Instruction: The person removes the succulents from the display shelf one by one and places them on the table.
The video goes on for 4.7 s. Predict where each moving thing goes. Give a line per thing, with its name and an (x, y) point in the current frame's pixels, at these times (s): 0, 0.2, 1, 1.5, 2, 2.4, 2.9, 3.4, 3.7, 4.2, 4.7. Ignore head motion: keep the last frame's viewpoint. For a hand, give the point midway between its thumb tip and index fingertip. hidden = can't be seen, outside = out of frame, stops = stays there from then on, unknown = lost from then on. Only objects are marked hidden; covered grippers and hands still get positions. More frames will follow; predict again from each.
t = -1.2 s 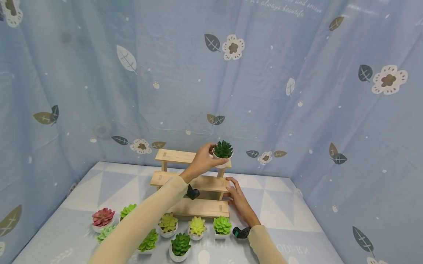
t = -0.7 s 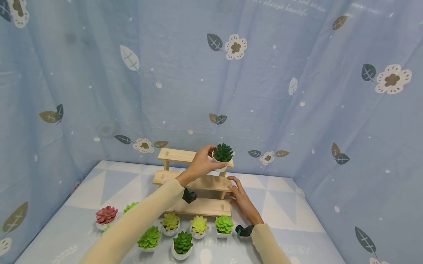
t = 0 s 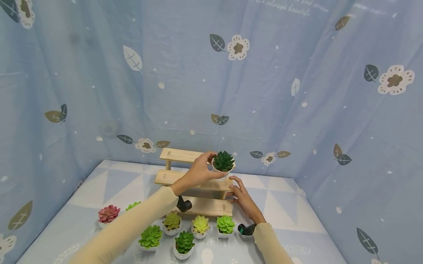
dark green succulent in white pot: (223, 164) (222, 167) (221, 179) (219, 185) (218, 193) (216, 201) (214, 209) (213, 217) (213, 223) (214, 229) (215, 236)
left hand: (221, 165) (219, 169) (220, 180) (217, 186) (216, 194) (215, 201) (212, 208) (212, 216) (212, 223) (213, 229) (212, 235)

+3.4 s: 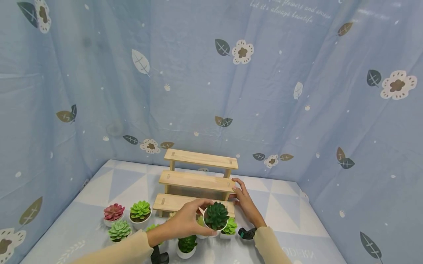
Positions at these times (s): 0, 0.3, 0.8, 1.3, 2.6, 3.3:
dark green succulent in white pot: (215, 217) (216, 223) (217, 229) (217, 235) (220, 245) (221, 248)
left hand: (215, 216) (215, 222) (215, 229) (215, 235) (218, 246) (220, 249)

